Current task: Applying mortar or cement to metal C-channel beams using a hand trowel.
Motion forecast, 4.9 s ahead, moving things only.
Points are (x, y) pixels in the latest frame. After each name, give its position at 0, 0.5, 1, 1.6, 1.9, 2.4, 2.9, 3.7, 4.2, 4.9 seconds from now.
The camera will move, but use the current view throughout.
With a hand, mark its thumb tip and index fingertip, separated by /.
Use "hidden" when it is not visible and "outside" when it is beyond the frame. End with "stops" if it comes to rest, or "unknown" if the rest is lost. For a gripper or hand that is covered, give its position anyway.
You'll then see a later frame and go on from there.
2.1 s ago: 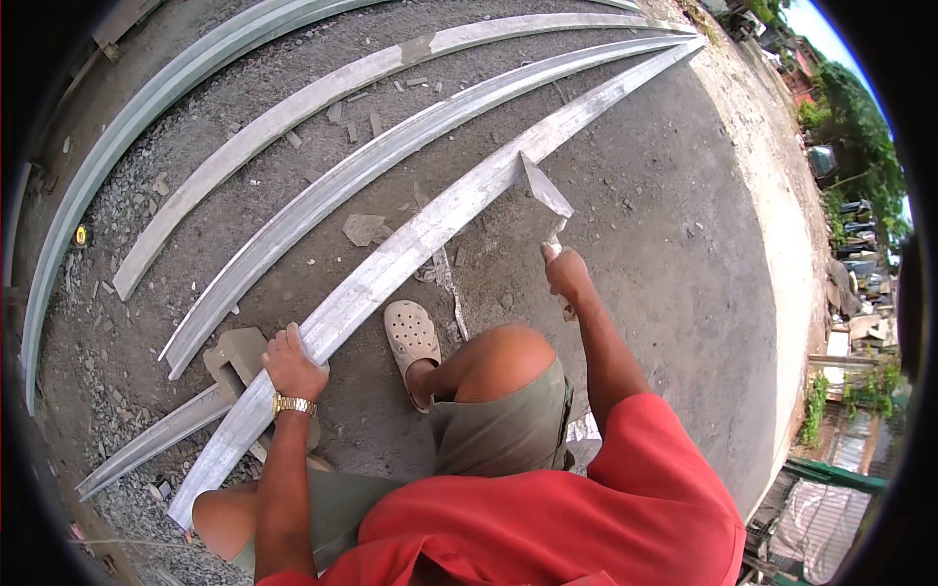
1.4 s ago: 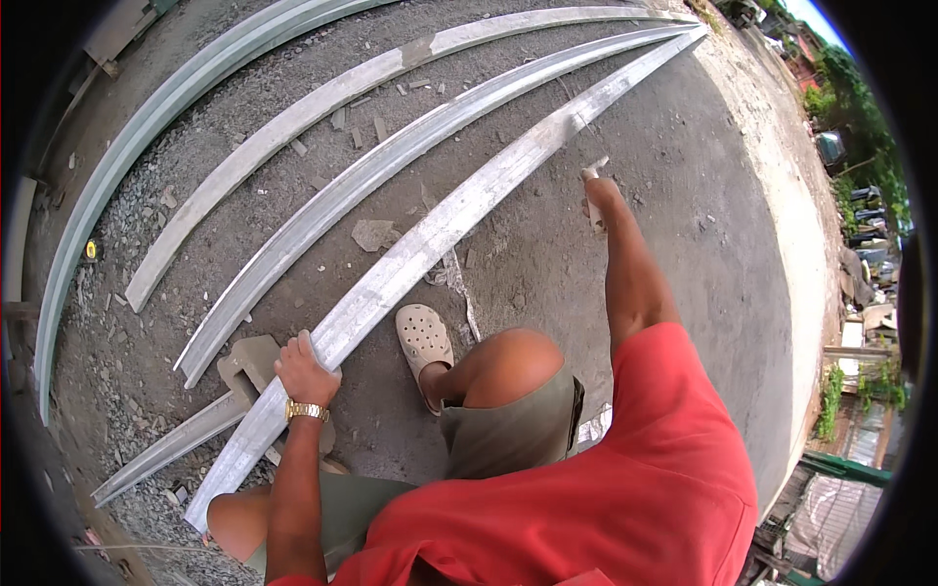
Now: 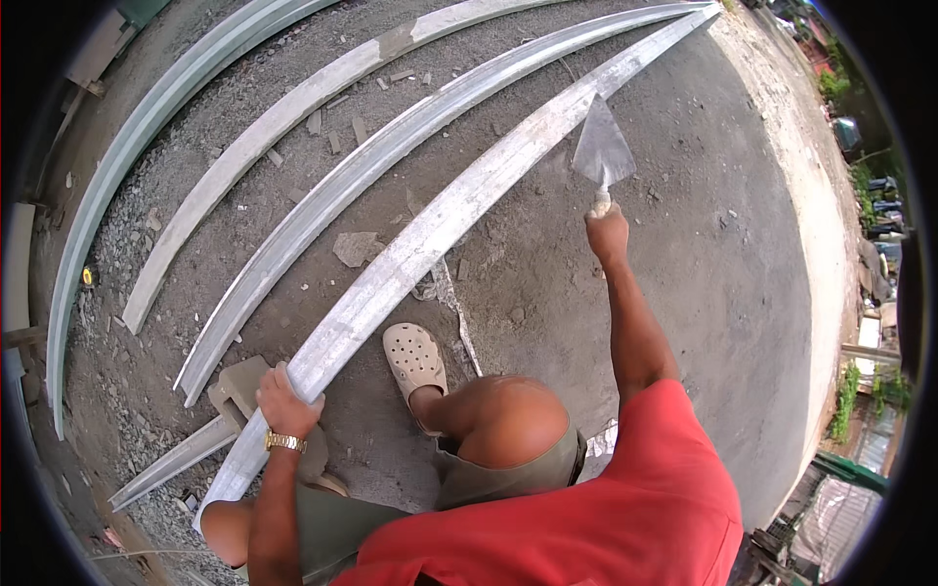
pointed steel hand trowel: (602, 161) (599, 107) (585, 134) (553, 208) (601, 176) (596, 162) (624, 152) (567, 117) (523, 164) (577, 162)
long silver C-channel beam: (466, 201) (460, 202) (466, 199) (463, 199) (464, 201) (465, 204) (464, 202) (456, 205) (460, 199) (452, 214)
right hand: (593, 206)/(604, 208) (588, 166)/(600, 169) (563, 196)/(576, 196) (554, 266)/(568, 260) (589, 225)/(603, 224) (579, 214)/(593, 212) (603, 193)/(616, 199) (577, 170)/(594, 172) (533, 231)/(548, 222) (573, 217)/(584, 207)

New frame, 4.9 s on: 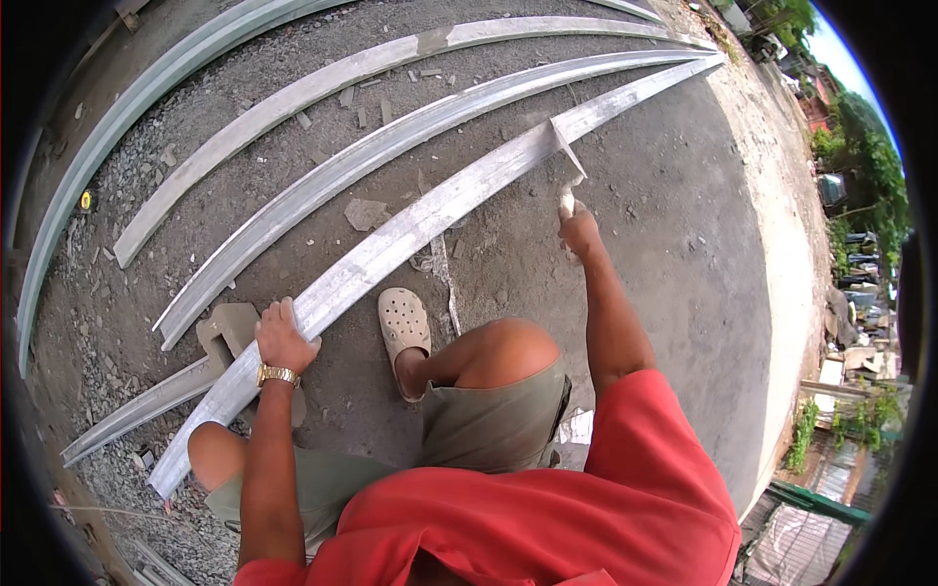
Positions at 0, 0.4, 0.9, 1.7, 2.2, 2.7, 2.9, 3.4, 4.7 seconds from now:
pointed steel hand trowel: (570, 168) (575, 181) (553, 208) (562, 202) (555, 206) (608, 114) (655, 122) (620, 121) (608, 119)
long silver C-channel beam: (460, 193) (442, 206) (447, 203) (452, 200) (454, 197) (465, 193) (465, 193) (478, 191) (467, 190)
right hand: (561, 214)/(570, 208) (570, 218)/(574, 228) (552, 241)/(562, 255) (560, 230)/(570, 256) (549, 240)/(561, 261) (588, 155)/(588, 164) (626, 142)/(617, 150) (581, 162)/(588, 172) (576, 164)/(581, 173)

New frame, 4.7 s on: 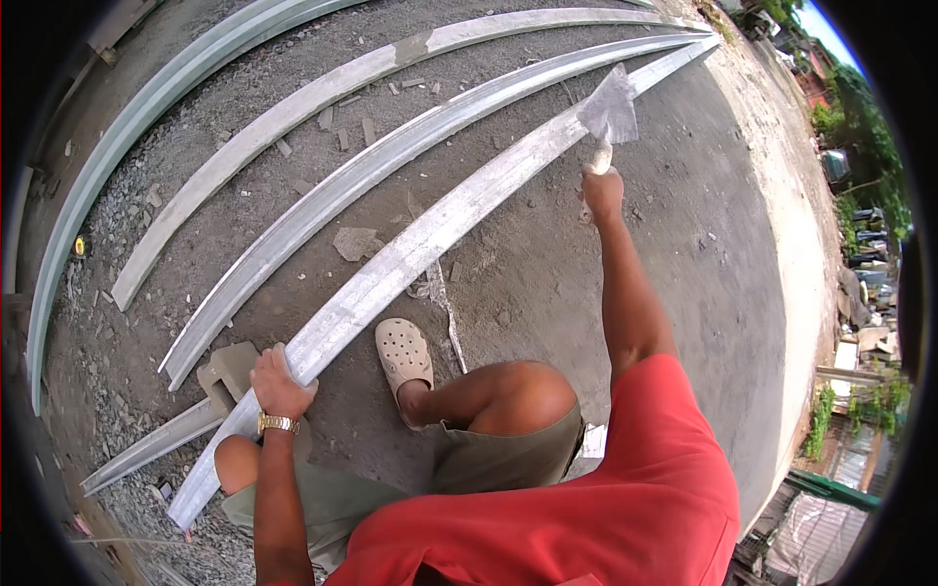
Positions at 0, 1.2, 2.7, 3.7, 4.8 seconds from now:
pointed steel hand trowel: (608, 119) (482, 202) (571, 101) (562, 135) (544, 135)
right hand: (577, 172)/(583, 180) (518, 260)/(532, 250) (567, 151)/(577, 160) (548, 186)/(566, 195) (545, 188)/(559, 188)

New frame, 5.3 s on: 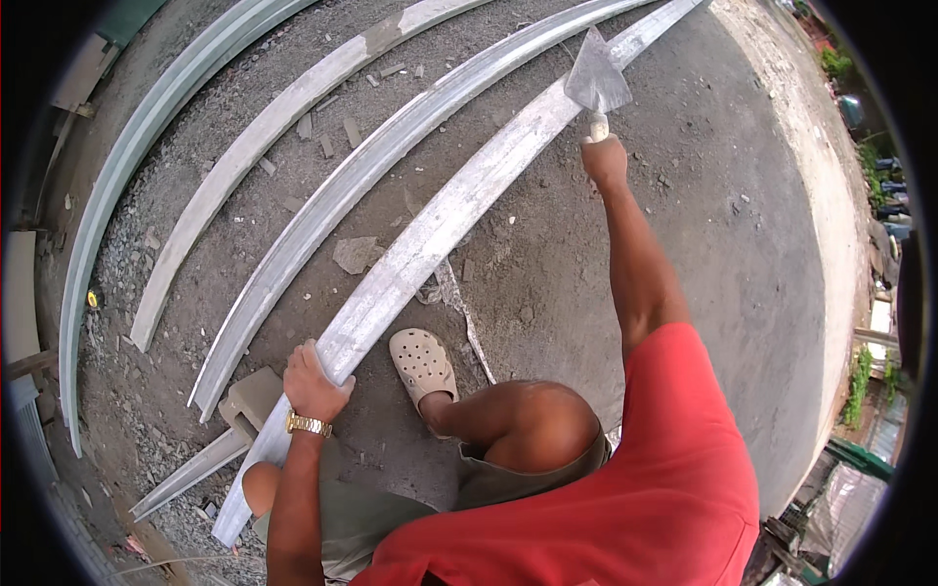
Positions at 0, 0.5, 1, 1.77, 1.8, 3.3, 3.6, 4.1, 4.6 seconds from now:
pointed steel hand trowel: (596, 85) (587, 89) (554, 123) (529, 118) (549, 106) (596, 94) (585, 101) (597, 91) (549, 135)
right hand: (578, 147)/(593, 148) (569, 152)/(580, 156) (552, 179)/(567, 177) (549, 182)/(563, 178) (560, 173)/(573, 171) (578, 168)/(593, 168) (575, 176)/(591, 175) (587, 151)/(600, 155) (552, 197)/(567, 196)

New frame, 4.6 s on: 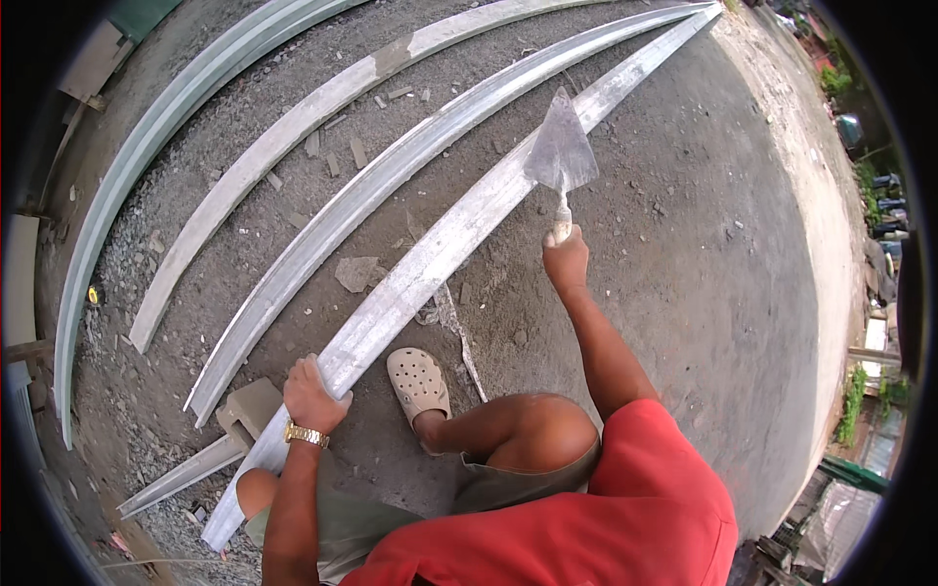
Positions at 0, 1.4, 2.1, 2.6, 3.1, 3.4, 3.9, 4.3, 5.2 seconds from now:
pointed steel hand trowel: (561, 160) (559, 225) (564, 223) (540, 231) (556, 201) (589, 178) (575, 221) (538, 276) (480, 303)
long silver C-channel beam: (469, 220) (470, 218) (462, 219) (460, 226) (460, 223) (466, 226) (466, 230) (451, 238) (418, 277)
left hand: (346, 393)/(314, 355) (351, 386)/(318, 347) (348, 388)/(316, 351) (346, 390)/(315, 354) (346, 395)/(314, 358) (351, 390)/(319, 353) (351, 389)/(320, 352) (349, 388)/(318, 351) (347, 400)/(327, 376)
right hand: (561, 221)/(576, 221) (555, 302)/(573, 301) (569, 281)/(588, 281) (558, 281)/(577, 277) (570, 252)/(588, 246) (577, 233)/(594, 238) (572, 291)/(591, 287) (568, 331)/(589, 322) (516, 370)/(532, 351)

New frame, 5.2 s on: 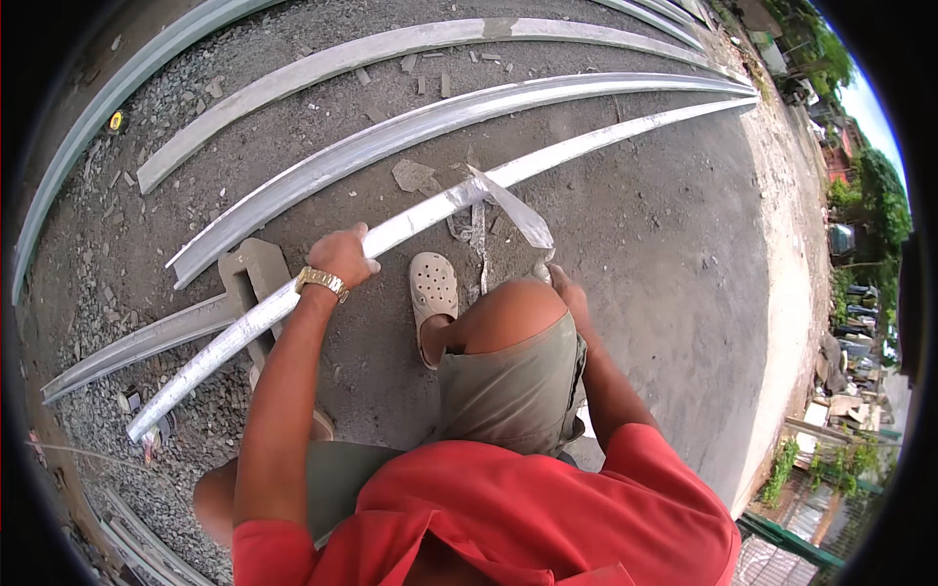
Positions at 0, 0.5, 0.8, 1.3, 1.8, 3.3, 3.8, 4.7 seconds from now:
pointed steel hand trowel: (525, 223) (483, 245) (556, 211) (556, 171) (472, 202) (608, 256) (514, 233) (517, 221)
long silver C-channel beam: (487, 183) (476, 186) (481, 186) (469, 194) (419, 214) (497, 223) (500, 216) (486, 182)
left hand: (373, 277)/(360, 249) (279, 325)/(261, 297) (279, 324)/(262, 299) (267, 337)/(251, 292) (193, 383)/(174, 360) (274, 366)/(255, 317) (348, 329)/(334, 278) (317, 314)/(310, 268)
right hand: (541, 284)/(554, 275) (523, 283)/(537, 276) (547, 252)/(561, 251) (571, 228)/(589, 223) (507, 251)/(520, 248) (600, 295)/(599, 304) (538, 271)/(548, 276) (536, 257)/(539, 270)

